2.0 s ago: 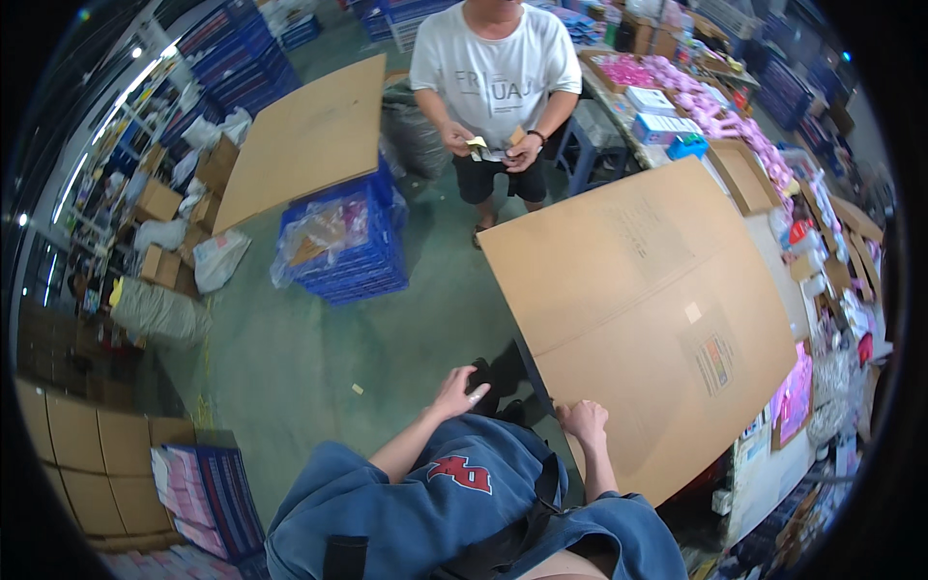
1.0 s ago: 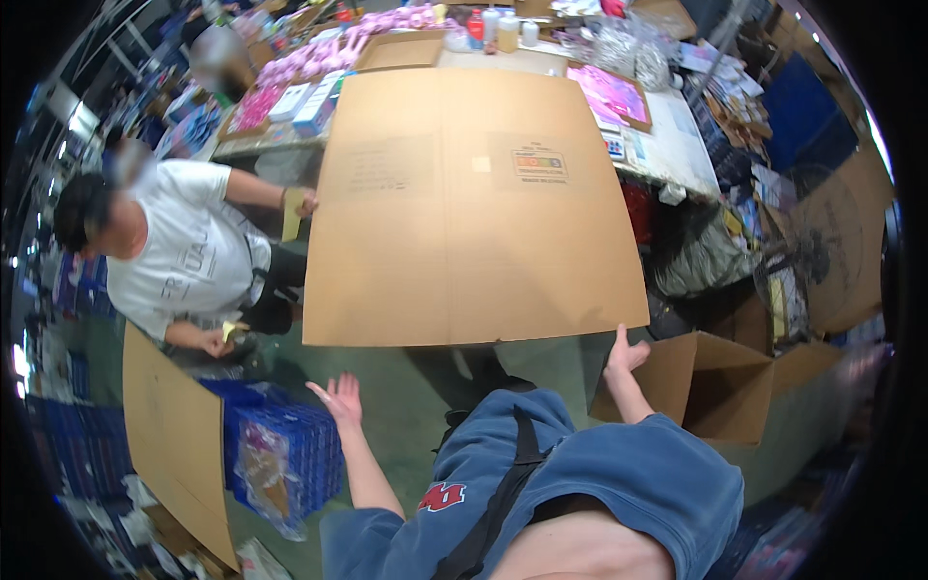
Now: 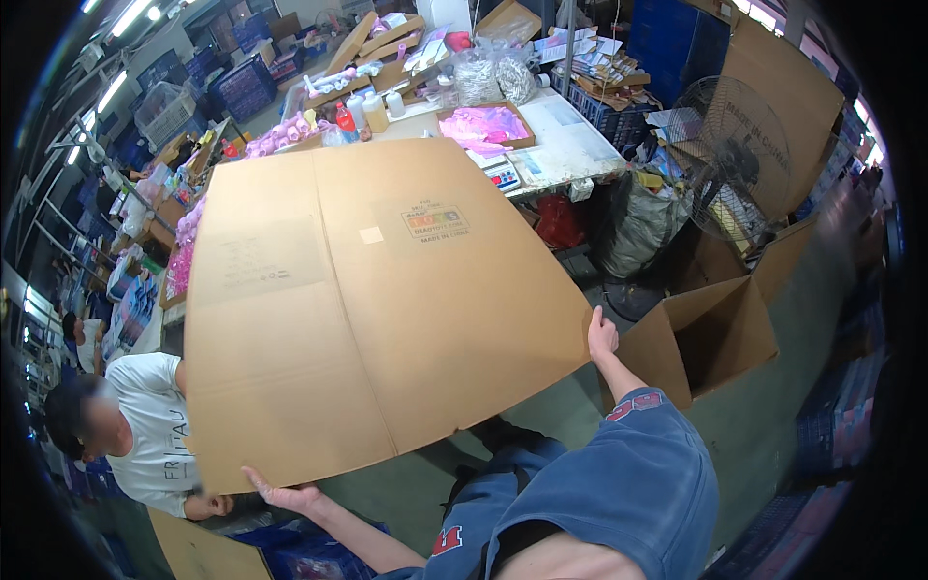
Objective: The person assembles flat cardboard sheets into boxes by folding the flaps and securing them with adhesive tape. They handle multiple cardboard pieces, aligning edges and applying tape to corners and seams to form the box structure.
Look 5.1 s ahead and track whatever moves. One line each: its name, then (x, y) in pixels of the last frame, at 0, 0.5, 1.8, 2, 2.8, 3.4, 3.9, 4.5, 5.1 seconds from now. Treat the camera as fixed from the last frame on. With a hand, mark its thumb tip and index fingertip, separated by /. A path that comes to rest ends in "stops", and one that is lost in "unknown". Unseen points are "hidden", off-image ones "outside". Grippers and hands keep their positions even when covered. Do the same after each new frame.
flattened cardboard box with brown patch: (374, 297) (196, 323) (412, 279) (438, 307) (421, 335) stops
square brown sticker: hidden hidden hidden hidden hidden (394, 328) (394, 323) (411, 274) (411, 274)
yellow sticker backing paper: hidden hidden hidden hidden hidden (396, 340) (398, 327) (409, 279) (409, 280)
right hand: (597, 305)/(592, 324) (485, 358)/(481, 378) (456, 424)/(457, 379) (492, 430)/(494, 396) (517, 439)/(510, 440) (416, 358)/(419, 336) (413, 336)/(411, 321) (414, 273)/(415, 273) (416, 280)/(416, 281)

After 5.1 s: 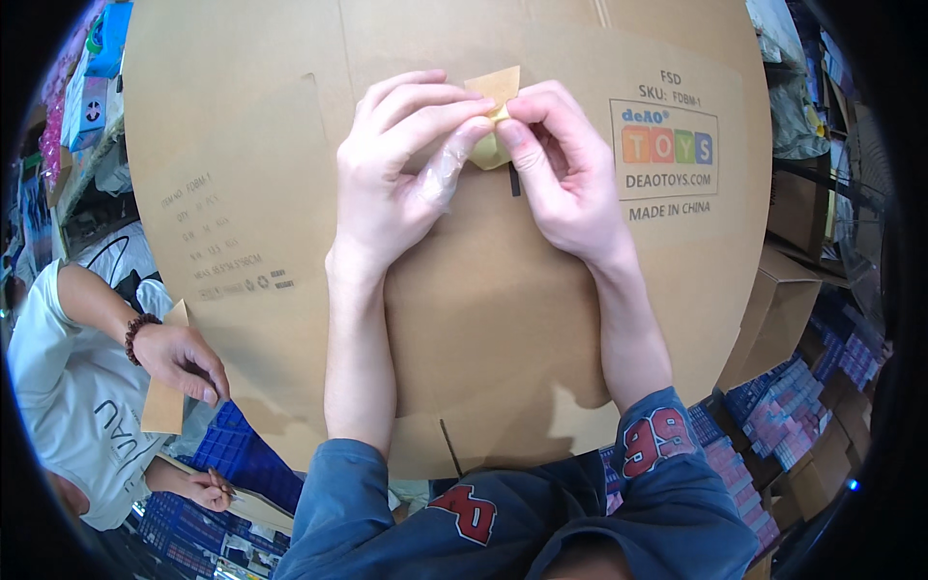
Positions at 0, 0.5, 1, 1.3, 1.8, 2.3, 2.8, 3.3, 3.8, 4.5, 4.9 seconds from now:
square brown sticker: (493, 104) (304, 83) (568, 6) outside outside outside (588, 17) (586, 30) (578, 29) (583, 27) (573, 40)
yellow sticker backing paper: (492, 144) (651, 34) (724, 18) stops
left hand: (482, 129)/(479, 104) (267, 86)/(298, 43) (447, 19)/(514, 31) (510, 14)/outside (532, 5)/outside (503, 21)/outside (522, 43)/(473, 34) (524, 55)/(479, 51) (519, 59)/(481, 57) (514, 70)/(474, 66) (513, 81)/(477, 80)
right hand: (504, 127)/(499, 123) (636, 61)/(641, 53) (568, 45)/(565, 27) (547, 41)/(551, 15) (606, 3)/outside (576, 10)/(580, 14) (601, 5)/(608, 17) (591, 6)/(601, 20) (585, 7)/(595, 19) (552, 49)/(574, 31) (558, 67)/(572, 42)

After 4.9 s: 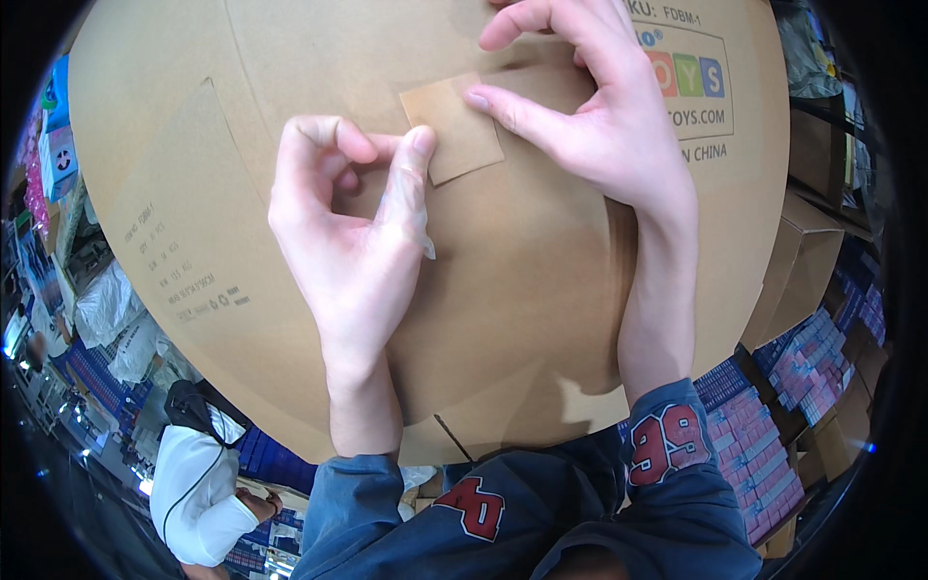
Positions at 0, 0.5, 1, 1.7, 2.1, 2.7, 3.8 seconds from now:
flattened cardboard box with brown patch: (435, 174) (435, 174) (435, 174) (435, 174) (461, 175) (422, 240) hidden
square brown sticker: (452, 128) (463, 139) (486, 149) (522, 524) stops
left hand: (424, 137)/(370, 159) (437, 156)/(391, 175) (477, 180)/(329, 115) (472, 302)/(358, 257) (477, 393)/(413, 383) (487, 420)/(452, 418) (631, 86)/(617, 79)
right hand: (490, 90)/(504, 51) (509, 139)/(497, 49) (496, 106)/(503, 41) (577, 304)/(616, 217) (720, 274)/(751, 259) (663, 348)/(672, 303) (762, 315)/(761, 315)

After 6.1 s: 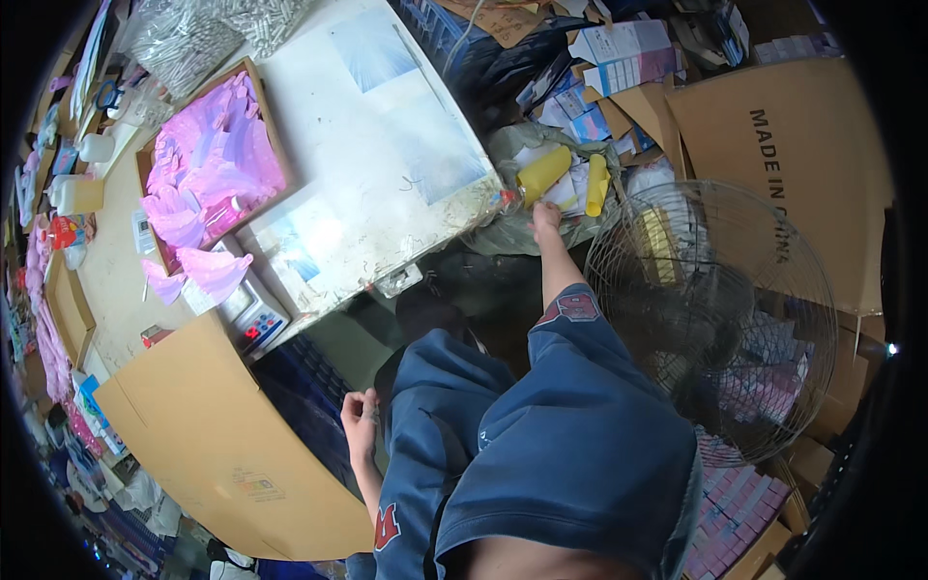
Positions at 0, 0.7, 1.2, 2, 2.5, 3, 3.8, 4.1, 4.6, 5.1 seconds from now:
flattened cardboard box with brown patch: (225, 457) (225, 457) (225, 457) (268, 509) (291, 543) (352, 565) outside outside (502, 566) (580, 526)
left hand: (371, 392)/(370, 401) (408, 458)/(413, 457) (435, 487)/(443, 485) (479, 483)/(485, 478) (523, 493)/(527, 484) (483, 548)/(485, 542) outside outside outside (562, 563)/(561, 561)
right hand: (536, 203)/(544, 200) (492, 138)/(491, 142) (244, 355)/(242, 346) (381, 529)/(370, 534) (391, 526)/(380, 519) (439, 563)/(432, 559) outside (492, 563)/(487, 548) (556, 534)/(552, 526) (627, 500)/(625, 497)

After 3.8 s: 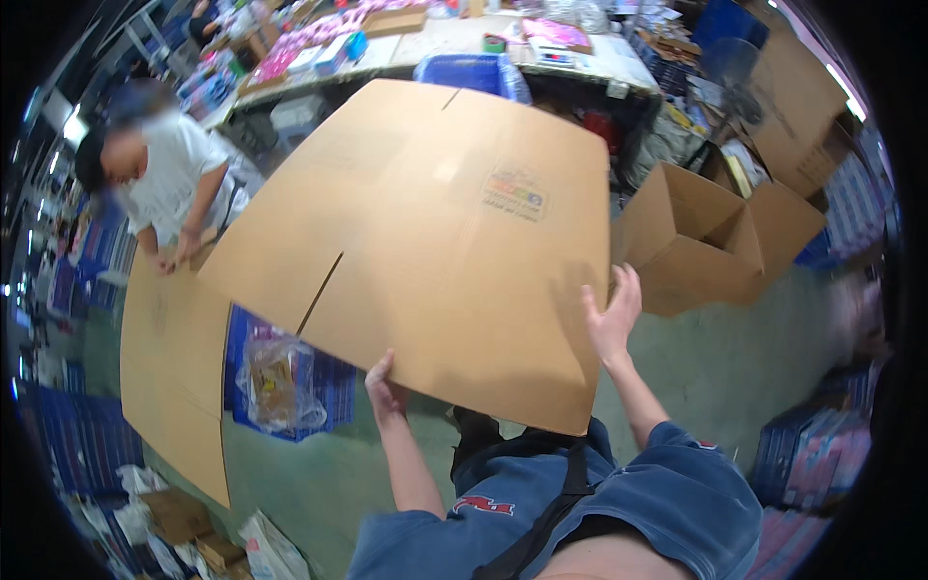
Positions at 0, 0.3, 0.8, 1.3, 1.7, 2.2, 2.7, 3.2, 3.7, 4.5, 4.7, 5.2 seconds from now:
flattened cardboard box with brown patch: (442, 239) (459, 250) (602, 376) (684, 445) (745, 420) (777, 352) (783, 310) (788, 295) (797, 295) (782, 262) (776, 249) (810, 236)
flattened cardboard box: (786, 228) (786, 228) (786, 228) (786, 228) (786, 228) (786, 228) (786, 228) (774, 231) (795, 241) (852, 297) (853, 317) (832, 306)
flattened cardboard box: hidden hidden hidden hidden hidden hidden (795, 188) (785, 197) (809, 221) (858, 289) (860, 309) (846, 297)
left hand: (385, 354)/(386, 339) (413, 414)/(414, 386) (587, 453)/(587, 443) (666, 487)/(664, 482) (752, 427)/(749, 423) (794, 353)/(789, 353) (797, 318)/(790, 320) (805, 305)/(800, 304) (807, 297)/(801, 297) (785, 250)/(781, 250) (773, 219)/(772, 223) (815, 225)/(805, 228)
right hand: (583, 299)/(608, 286) (605, 324)/(588, 335) (681, 373)/(669, 379) (738, 441)/(731, 446) (779, 428)/(773, 428) (812, 355)/(806, 358) (815, 247)/(815, 237) (790, 215)/(787, 205) (813, 242)/(809, 232) (862, 328)/(863, 324) (862, 346)/(863, 343) (847, 329)/(847, 330)

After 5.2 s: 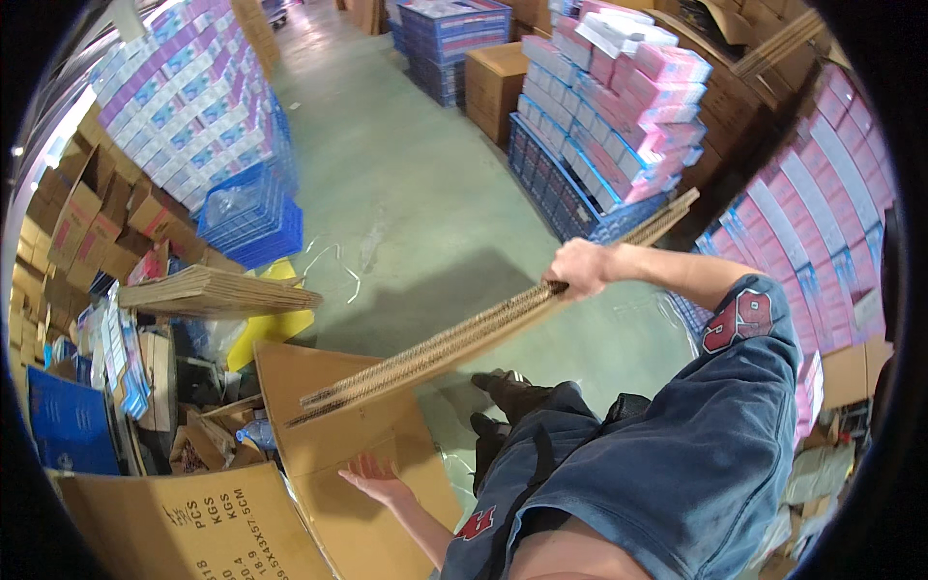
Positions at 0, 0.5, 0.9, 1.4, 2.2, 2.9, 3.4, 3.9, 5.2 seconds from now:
flattened cardboard box: (486, 331) (614, 448) (676, 537) outside outside outside outside outside outside
flattened cardboard box: (481, 319) (663, 446) (732, 564) outside hidden hidden hidden hidden outside
left hand: (334, 470)/(339, 461) (554, 419)/(545, 368) (705, 482)/(712, 484) (730, 573)/(741, 572) unknown
right hand: (568, 299)/(562, 284) (682, 465)/(683, 456) (706, 569)/(711, 565) outside unknown

